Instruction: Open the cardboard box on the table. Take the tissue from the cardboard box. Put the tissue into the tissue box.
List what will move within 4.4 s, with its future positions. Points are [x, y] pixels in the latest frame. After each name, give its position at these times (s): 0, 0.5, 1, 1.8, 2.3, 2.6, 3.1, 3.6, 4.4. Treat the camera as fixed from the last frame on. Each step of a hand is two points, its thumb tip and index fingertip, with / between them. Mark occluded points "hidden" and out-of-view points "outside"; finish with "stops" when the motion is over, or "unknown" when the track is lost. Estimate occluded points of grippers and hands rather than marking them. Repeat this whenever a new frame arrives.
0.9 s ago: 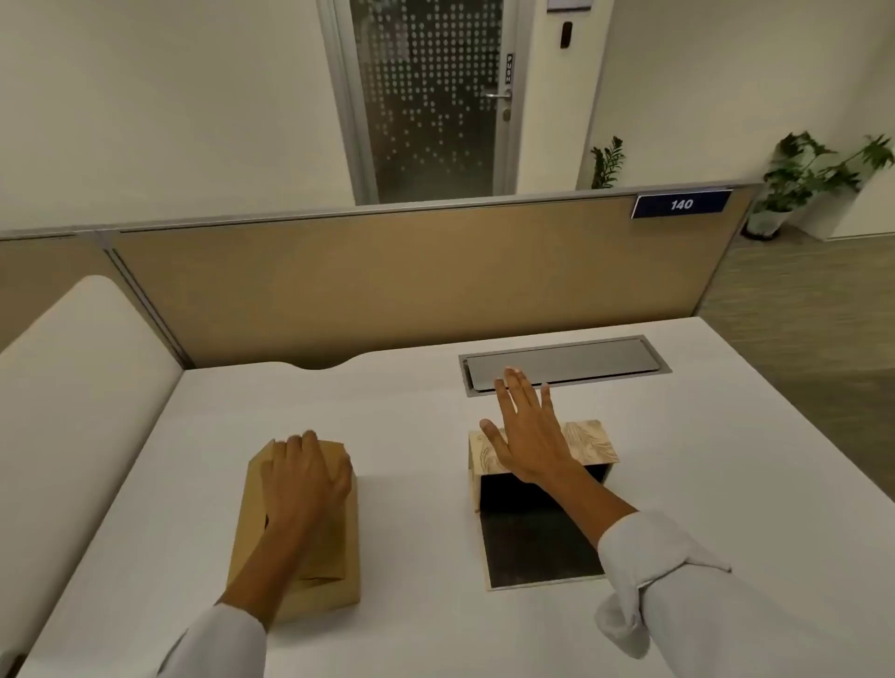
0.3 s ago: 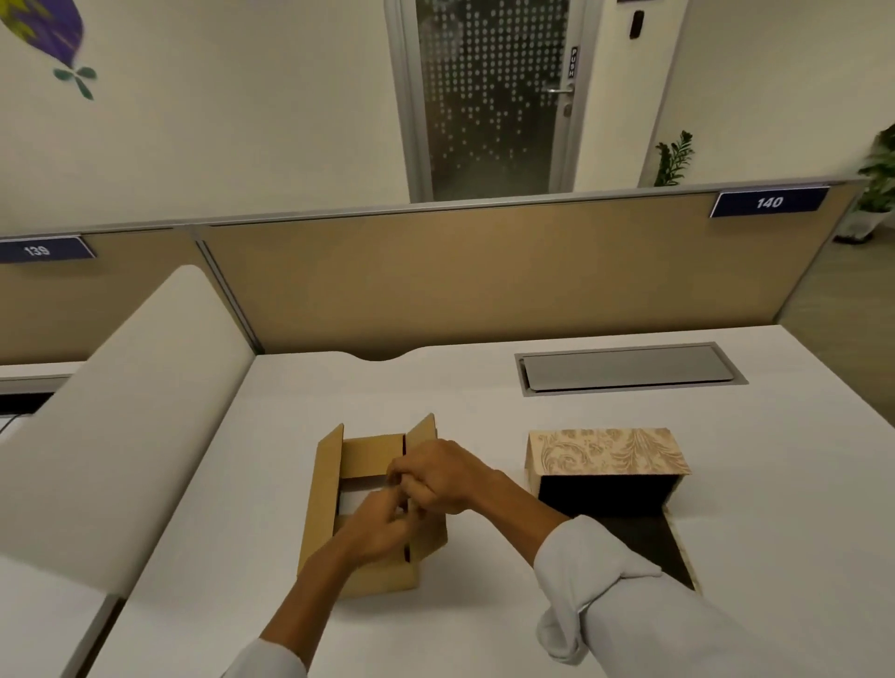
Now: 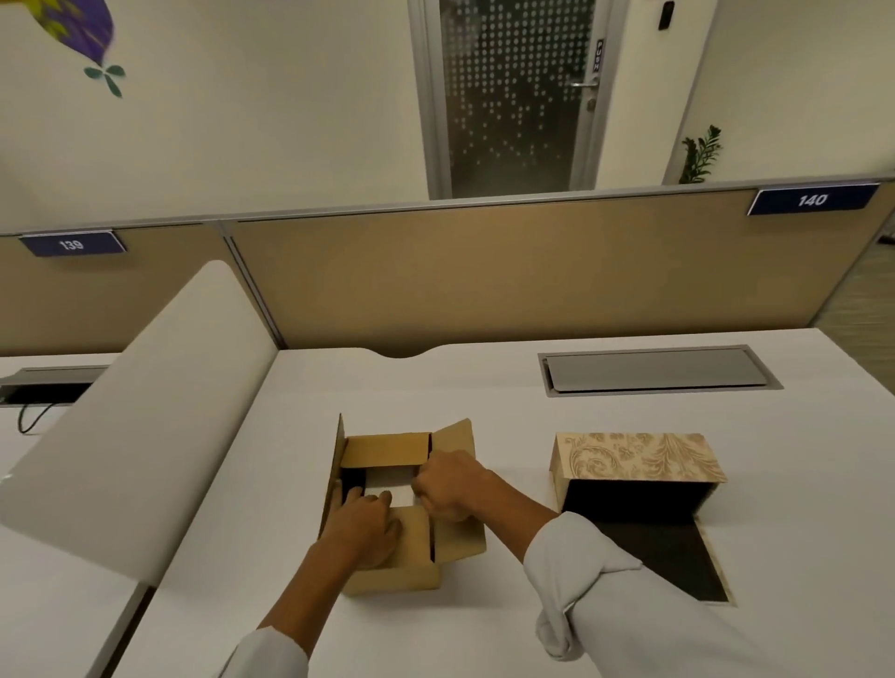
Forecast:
brown cardboard box: [394, 512] [384, 501] [378, 511] [375, 511] [376, 503] stops
stack of white tissues: [392, 491] [392, 491] [380, 502] [373, 486] [390, 454] [487, 497] [623, 550] [660, 548] [658, 537]
left hand: [396, 516]/[386, 499] [363, 568]/[342, 501] [375, 595]/[347, 544] [381, 582]/[337, 513] [292, 443]/[342, 461] [374, 431]/[423, 451] [566, 529]/[548, 521] [603, 535]/[591, 529] [605, 511]/[596, 521]
right hand: [423, 489]/[431, 491] [427, 467]/[414, 425] [367, 486]/[420, 480] [345, 482]/[381, 472] [375, 439]/[372, 441] [472, 489]/[464, 495] [669, 544]/[650, 551] [690, 523]/[671, 525] [682, 509]/[678, 521]

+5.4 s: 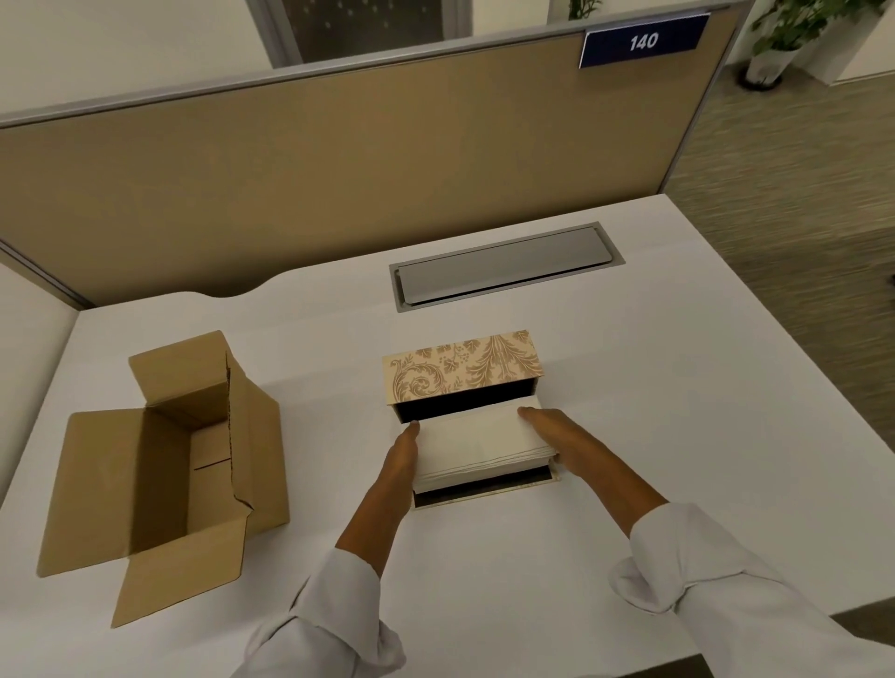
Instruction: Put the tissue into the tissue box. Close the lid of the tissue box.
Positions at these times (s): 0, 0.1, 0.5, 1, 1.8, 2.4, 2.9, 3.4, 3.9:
stack of white tissues: [480, 445] [479, 444] [475, 447] [473, 444] [473, 461] [467, 463] stops
beige floral tissue box with hinged lid: [464, 393] [464, 393] [464, 393] [463, 392] [474, 420] [468, 421] [464, 424] [478, 452] [477, 454]
left hand: [411, 423]/[420, 437] [414, 427]/[421, 439] [419, 440]/[413, 449] [500, 481]/[491, 431] [494, 499]/[495, 448] [500, 500]/[484, 455] [498, 482]/[464, 413] [511, 568]/[482, 491] [503, 543]/[479, 498]
right hand: [518, 407]/[531, 417] [521, 406]/[535, 415] [525, 397]/[537, 423] [458, 347]/[466, 323] [455, 381]/[467, 398] [440, 394]/[450, 398] [431, 399]/[445, 417] [427, 432]/[462, 458] [455, 374]/[466, 402]

